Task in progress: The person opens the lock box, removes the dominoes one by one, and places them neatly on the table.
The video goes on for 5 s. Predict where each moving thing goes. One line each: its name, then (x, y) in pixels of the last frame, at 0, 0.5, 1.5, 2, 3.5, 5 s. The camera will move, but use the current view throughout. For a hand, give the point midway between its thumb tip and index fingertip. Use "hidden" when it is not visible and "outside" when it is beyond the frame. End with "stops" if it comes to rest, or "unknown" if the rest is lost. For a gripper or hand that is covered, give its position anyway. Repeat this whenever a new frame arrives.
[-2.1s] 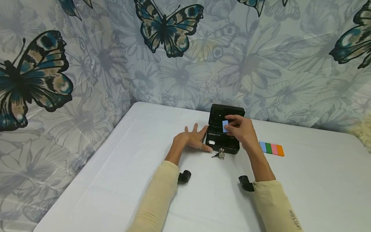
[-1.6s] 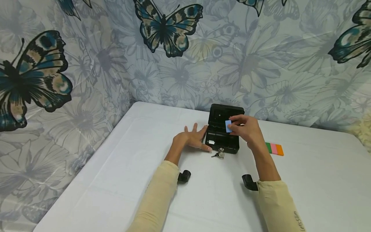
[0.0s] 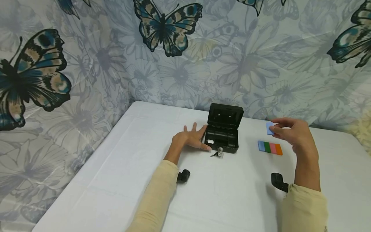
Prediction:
light blue domino: (271, 128) (276, 136) (286, 150) stops

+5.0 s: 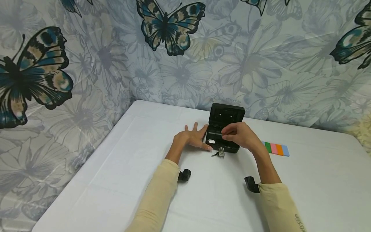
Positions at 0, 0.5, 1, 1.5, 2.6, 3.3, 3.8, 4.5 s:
white domino: (212, 141) (212, 141) (212, 141) (209, 140) (215, 132) (221, 130) (232, 128) (247, 126)
right hand: (229, 136) (222, 141) (220, 143) (217, 144) (221, 131) (228, 128) (238, 125) (252, 124)

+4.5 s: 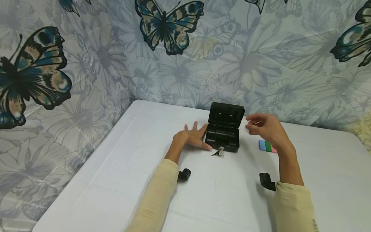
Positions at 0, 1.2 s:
white domino: (247, 125) (283, 136)
right hand: (252, 123) (290, 132)

